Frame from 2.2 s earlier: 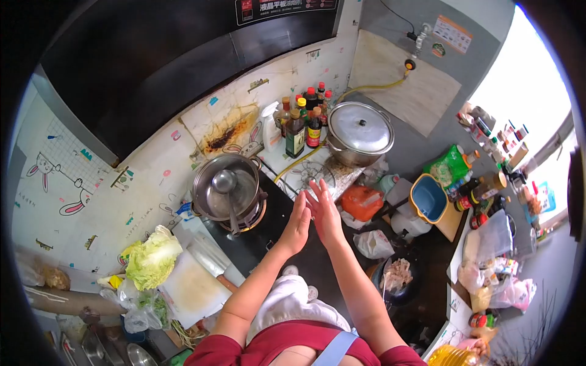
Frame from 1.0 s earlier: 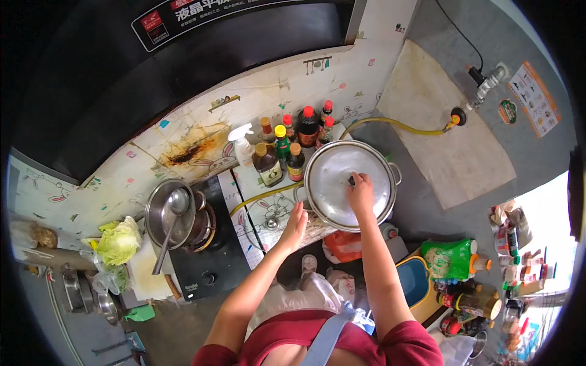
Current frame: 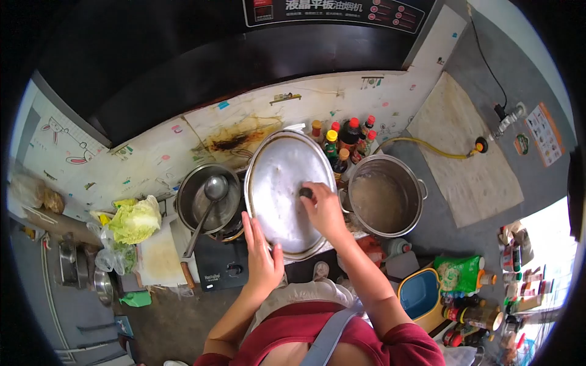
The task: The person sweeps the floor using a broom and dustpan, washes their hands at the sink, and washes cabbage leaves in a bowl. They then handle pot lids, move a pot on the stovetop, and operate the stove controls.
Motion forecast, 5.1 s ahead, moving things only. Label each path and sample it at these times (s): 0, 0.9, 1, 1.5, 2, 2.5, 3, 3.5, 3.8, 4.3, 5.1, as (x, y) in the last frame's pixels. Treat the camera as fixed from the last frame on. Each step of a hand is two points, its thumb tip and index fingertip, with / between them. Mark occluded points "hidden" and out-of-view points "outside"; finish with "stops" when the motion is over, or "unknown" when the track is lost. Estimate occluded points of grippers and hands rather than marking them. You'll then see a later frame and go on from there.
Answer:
round steel pot lid with black knob: (291, 194) (307, 225) (307, 225) (302, 226) (292, 225) stops
large steel stockpot with two handles: (384, 196) (384, 196) (384, 196) (384, 196) (384, 196) (379, 200) (378, 203) (358, 216) (325, 222) (290, 215) (281, 206)
left hand: (279, 243)/(256, 217) (288, 257)/(274, 233) (287, 258)/(273, 234) (286, 255)/(273, 232) (333, 227)/(324, 205) (345, 201)/(334, 193) (338, 197)/(337, 201) (288, 227)/(296, 230) (248, 254)/(253, 247) (213, 251)/(216, 247) (209, 242)/(210, 240)
right hand: (307, 198)/(308, 186) (311, 224)/(311, 215) (309, 224)/(309, 215) (305, 226)/(304, 216) (363, 202)/(361, 193) (421, 189)/(427, 187) (420, 186)/(420, 185) (410, 185)/(413, 175) (378, 183)/(382, 167) (326, 162)/(327, 143) (299, 147)/(306, 124)

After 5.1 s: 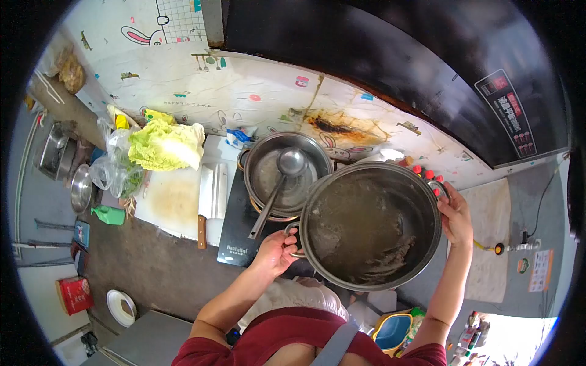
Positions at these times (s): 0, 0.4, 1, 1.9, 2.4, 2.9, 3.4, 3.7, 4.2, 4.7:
large steel stockpot with two handles: (370, 226) (369, 224) (369, 224) (369, 224) (379, 234) (411, 260) (422, 263) (419, 256) (419, 250) (418, 251)
left hand: (288, 232)/(294, 232) (288, 230)/(293, 230) (286, 231)/(293, 230) (286, 230)/(294, 230) (302, 231)/(310, 231) (364, 251)/(370, 250) (402, 244)/(399, 250) (402, 232)/(398, 241) (407, 220)/(404, 232) (401, 235)/(394, 236)
right hand: (438, 204)/(443, 183) (438, 200)/(442, 179) (436, 199)/(441, 176) (437, 201)/(443, 180) (441, 222)/(443, 206) (452, 260)/(454, 249) (448, 271)/(450, 265) (443, 265)/(445, 263) (441, 261)/(442, 259) (447, 249)/(460, 245)

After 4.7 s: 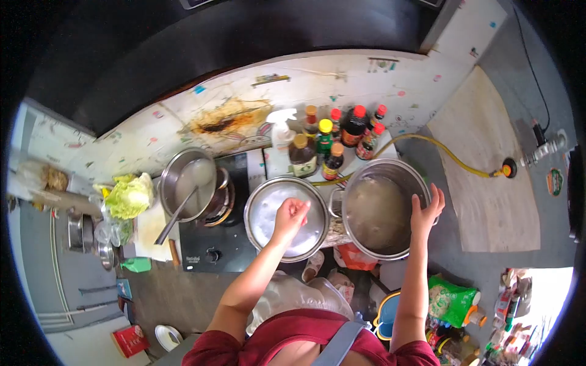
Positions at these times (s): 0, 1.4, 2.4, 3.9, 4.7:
round steel pot lid with black knob: (287, 219) (276, 228) (382, 220) (269, 226) (280, 217)
left hand: (308, 203)/(303, 206) (230, 276)/(232, 272) (331, 248)/(331, 223) (224, 258)/(214, 237) (170, 238)/(165, 227)
right hand: (414, 197)/(433, 185) (278, 228)/(281, 221) (389, 224)/(393, 213) (272, 231)/(275, 222) (279, 218)/(282, 209)

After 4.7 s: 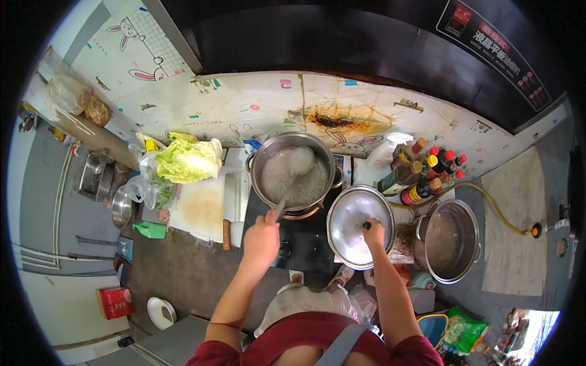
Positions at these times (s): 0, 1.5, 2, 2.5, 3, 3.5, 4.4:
large steel stockpot with two handles: (449, 241) (447, 240) (439, 242) (437, 246) (398, 233) (375, 218) (368, 200)
left hand: (274, 226)/(270, 211) (426, 239)/(418, 218) (419, 229)/(414, 225) (405, 244)/(398, 238) (331, 250)/(323, 237) (297, 242)/(289, 234) (296, 230)/(292, 218)
right hand: (364, 228)/(368, 220) (472, 256)/(485, 251) (469, 253)/(477, 251) (484, 247)/(489, 240) (476, 220)/(476, 204) (460, 176)/(456, 157) (437, 131)/(432, 117)

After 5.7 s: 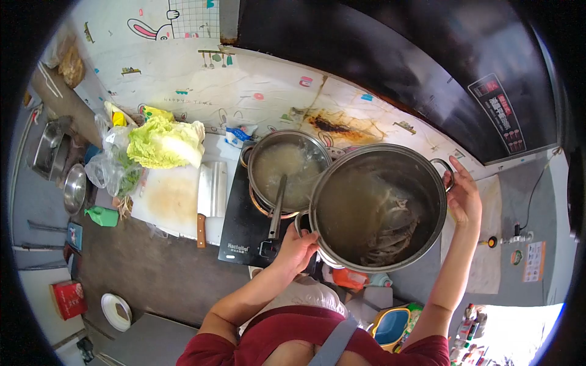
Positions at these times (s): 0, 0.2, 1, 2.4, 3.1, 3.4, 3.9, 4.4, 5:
round steel pot lid with black knob: (328, 224) (328, 224) (328, 224) (328, 224) (336, 228) (334, 228) (360, 237) (420, 244) (423, 244)
large steel stockpot with two handles: (377, 208) (377, 210) (400, 245) (401, 244) (409, 242) stops
left hand: (316, 233)/(310, 217) (320, 233)/(311, 217) (393, 249)/(389, 240) (392, 237)/(388, 227) (338, 247)/(336, 227) (332, 252)/(331, 232) (365, 255)/(382, 236) (409, 265)/(424, 243) (406, 255)/(414, 235)
right hand: (456, 173)/(452, 158) (458, 186)/(454, 172) (463, 252)/(460, 242) (442, 247)/(449, 245) (351, 232)/(355, 223) (346, 232)/(348, 224) (373, 244)/(377, 234) (432, 253)/(437, 245) (431, 247)/(433, 241)

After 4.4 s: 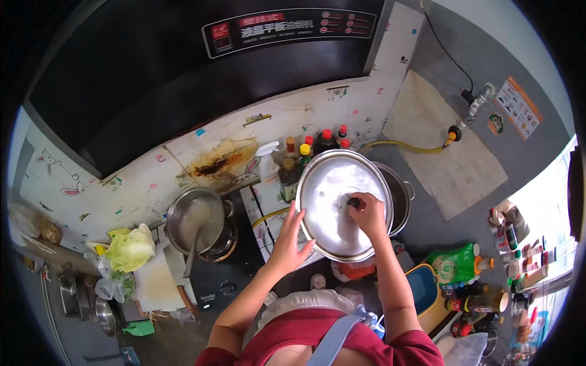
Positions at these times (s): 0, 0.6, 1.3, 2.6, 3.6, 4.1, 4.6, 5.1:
round steel pot lid with black knob: (344, 205) (374, 198) stops
long-handled steel ladle: (195, 241) (195, 241) (195, 241) (201, 237) (202, 228) stops
left hand: (313, 240)/(305, 211) (349, 223)/(342, 199) (319, 235)/(305, 211) (200, 288)/(186, 271) (209, 294)/(201, 280) (218, 301)/(213, 286) (226, 306)/(219, 291) (231, 309)/(220, 292)
right hand: (353, 208)/(353, 195) (379, 195)/(379, 187) (345, 202)/(345, 189) (199, 254)/(197, 259) (224, 249)/(219, 236) (225, 295)/(229, 284) (231, 290)/(230, 284) (230, 293)/(227, 284)

